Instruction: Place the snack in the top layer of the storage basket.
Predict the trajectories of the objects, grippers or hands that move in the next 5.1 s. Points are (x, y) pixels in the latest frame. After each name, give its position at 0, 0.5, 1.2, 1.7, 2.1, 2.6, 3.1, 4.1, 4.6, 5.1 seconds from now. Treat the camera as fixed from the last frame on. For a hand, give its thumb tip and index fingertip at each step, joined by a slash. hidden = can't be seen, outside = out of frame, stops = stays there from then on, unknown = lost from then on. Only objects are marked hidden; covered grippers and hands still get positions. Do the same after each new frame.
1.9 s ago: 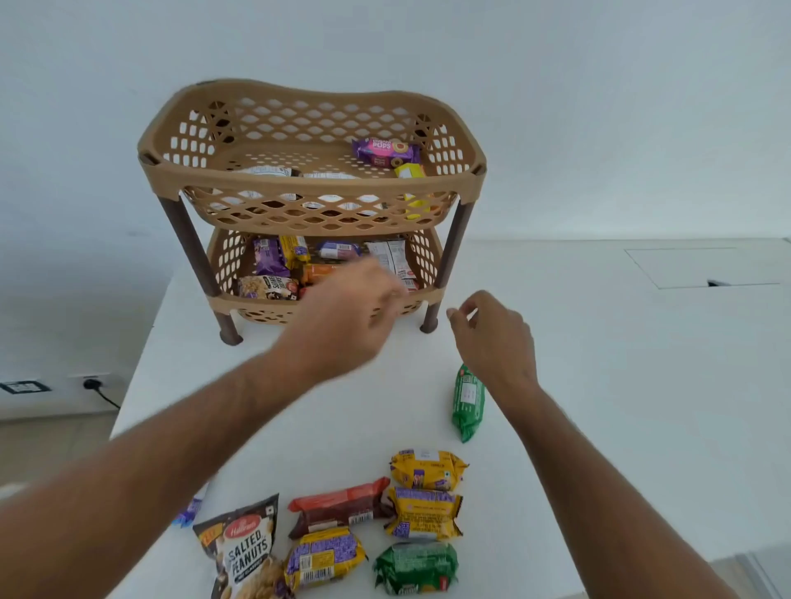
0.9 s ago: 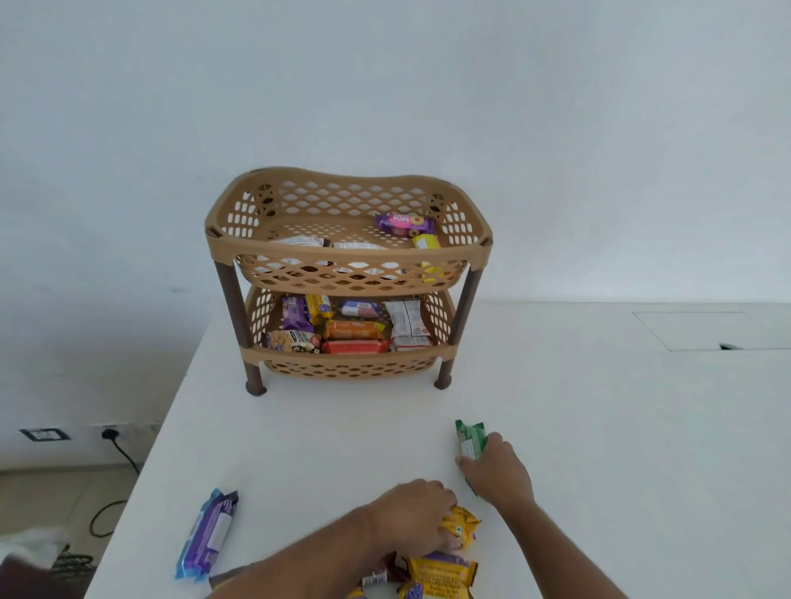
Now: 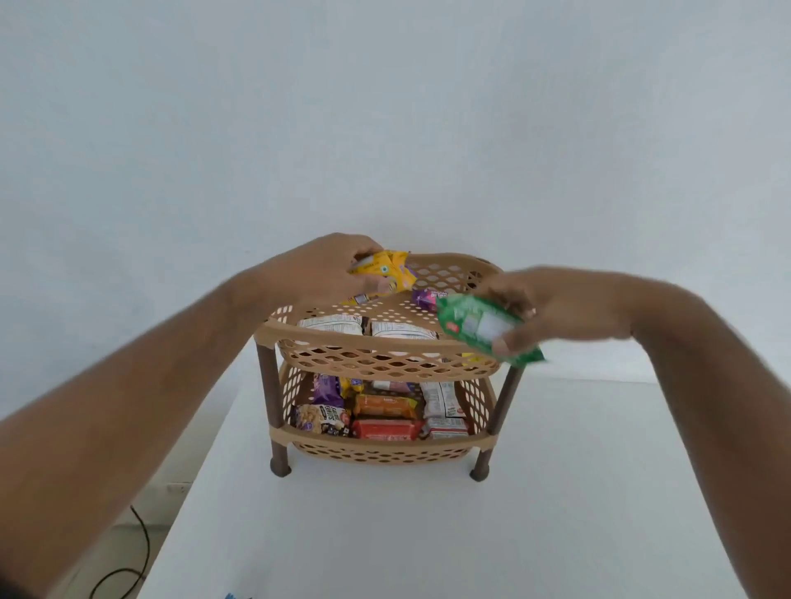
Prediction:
green biscuit packet: (484, 327) (416, 288) (405, 312) (405, 314) (416, 316) stops
yellow and purple biscuit packet: (381, 272) (348, 286) (351, 303) (363, 307) (370, 308) (363, 308) stops
salted peanuts bag: outside outside outside outside outside outside outside outside outside (287, 522)
yellow and purple biscuit packet: outside outside outside outside outside outside outside outside outside (464, 560)
left hand: (389, 280)/(385, 257) (347, 297)/(338, 282) (343, 310)/(341, 297) (359, 313)/(359, 294) (358, 312)/(356, 302) (373, 284)/(377, 274) (357, 522)/(361, 494) outside outside unknown
right hand: (490, 345)/(467, 311) (430, 300)/(421, 279) (422, 313)/(411, 301) (426, 315)/(416, 302) (430, 307)/(427, 280) (466, 348)/(459, 326) (443, 527)/(442, 500) outside outside/(453, 584) unknown

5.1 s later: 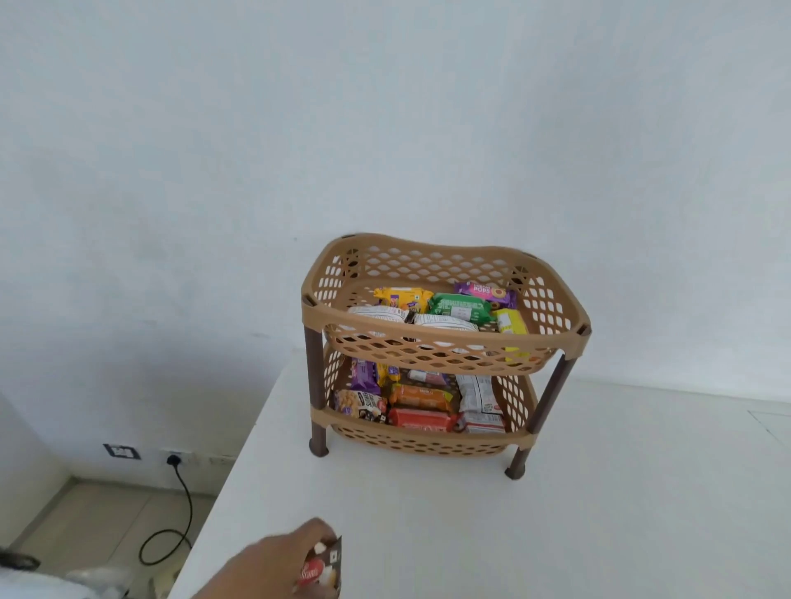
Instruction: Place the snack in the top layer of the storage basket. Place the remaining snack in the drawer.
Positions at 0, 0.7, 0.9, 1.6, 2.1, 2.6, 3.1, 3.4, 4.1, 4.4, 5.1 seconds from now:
salted peanuts bag: (331, 494) (354, 304) (359, 259) (364, 278) (364, 288) stops
yellow and purple biscuit packet: (504, 553) (518, 373) (522, 312) (431, 250) (410, 273) (412, 278) (423, 281) stops

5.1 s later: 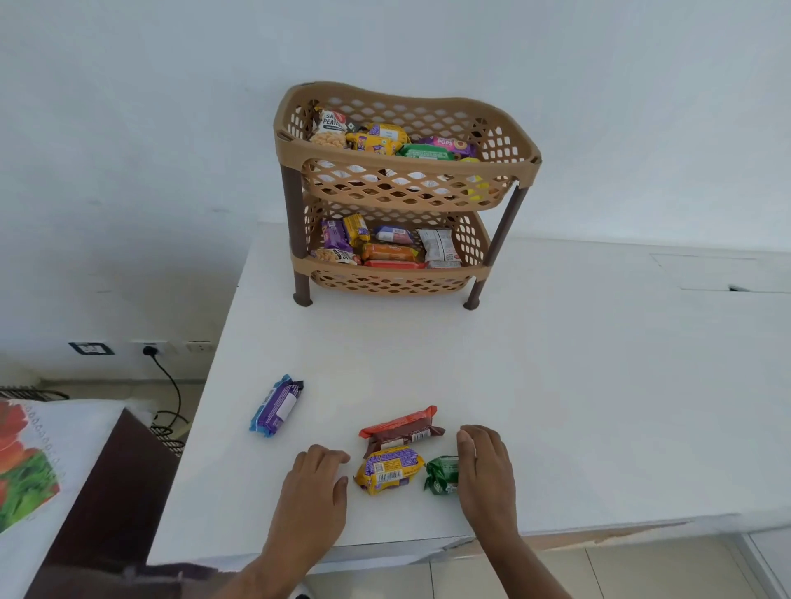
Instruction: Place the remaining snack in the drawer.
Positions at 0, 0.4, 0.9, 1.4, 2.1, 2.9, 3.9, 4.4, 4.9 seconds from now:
yellow and purple biscuit packet: (389, 469) (389, 469) (389, 469) (389, 469) (389, 469) (389, 469) (387, 539) outside outside
green biscuit packet: (446, 475) (446, 475) (446, 475) (446, 475) (446, 475) (446, 475) (435, 556) outside outside
white drawer: (334, 558) (334, 558) (334, 558) (333, 558) (333, 597) outside stops
left hand: (341, 481)/(349, 460) (336, 509)/(343, 493) (323, 546)/(330, 552) (324, 544)/(329, 556) outside outside (389, 566)/(377, 512) outside outside
right hand: (469, 436)/(458, 433) (497, 451)/(489, 436) (502, 471)/(490, 435) (504, 463)/(489, 436) (503, 447)/(493, 427) (489, 459)/(481, 440) (444, 584)/(437, 523) outside outside

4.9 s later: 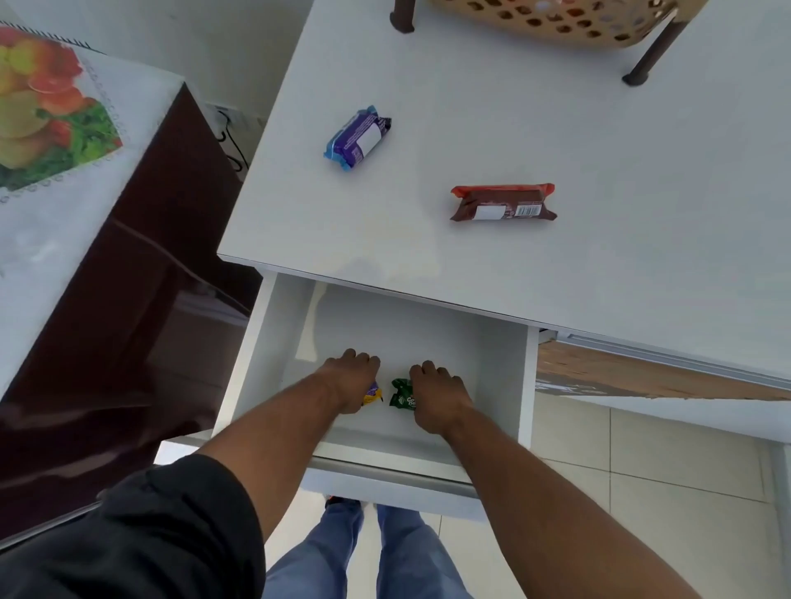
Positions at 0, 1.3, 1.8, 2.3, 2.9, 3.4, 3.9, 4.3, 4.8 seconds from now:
purple and blue biscuit packet: (357, 137) (357, 137) (379, 156) (395, 350) (374, 353) (384, 355) (384, 355) (374, 359) (355, 367)
red and brown biscuit packet: (503, 203) (503, 203) (485, 218) (464, 351) (419, 357) (413, 352) (411, 351) (411, 380) (411, 380)
left hand: (353, 398)/(367, 366) (389, 139)/(364, 96) (368, 173)/(363, 145) (383, 366)/(398, 318) (357, 361)/(372, 338) (361, 364)/(378, 337) (365, 364)/(378, 334) (383, 368)/(390, 368) (337, 513)/(350, 539)
right hand: (428, 402)/(419, 377) (479, 223)/(498, 157) (506, 232)/(501, 197) (483, 368)/(482, 350) (440, 372)/(435, 349) (439, 371)/(428, 344) (425, 371)/(421, 346) (430, 329)/(433, 335) (525, 224)/(551, 210)

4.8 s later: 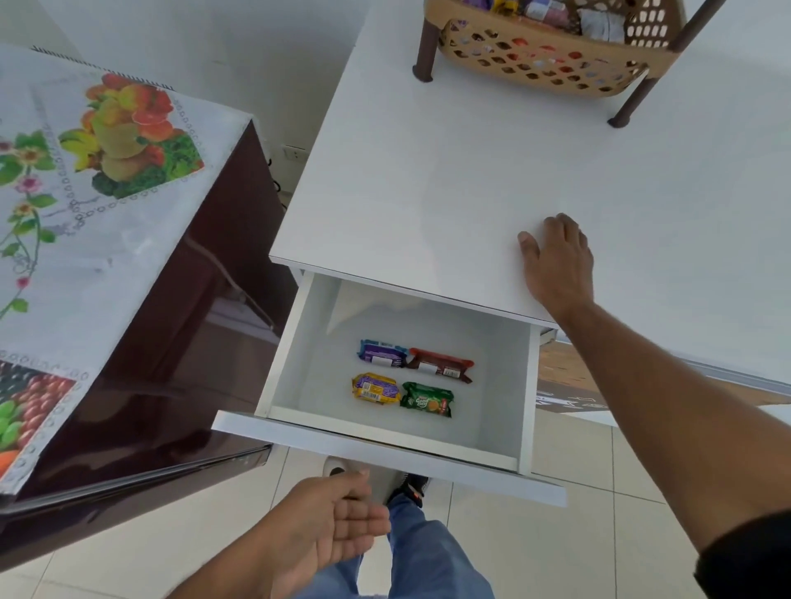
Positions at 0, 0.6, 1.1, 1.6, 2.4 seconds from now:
white drawer: (402, 385) (408, 361) (414, 323) (413, 308) (439, 303)
left hand: (368, 474)/(377, 500) (374, 367)/(404, 386) (374, 282)/(398, 322) (391, 246)/(423, 269) (440, 245)/(422, 269)
right hand: (527, 238)/(549, 227) (530, 228)/(555, 213) (534, 227)/(556, 213) (531, 226)/(555, 213) (529, 225)/(550, 203)

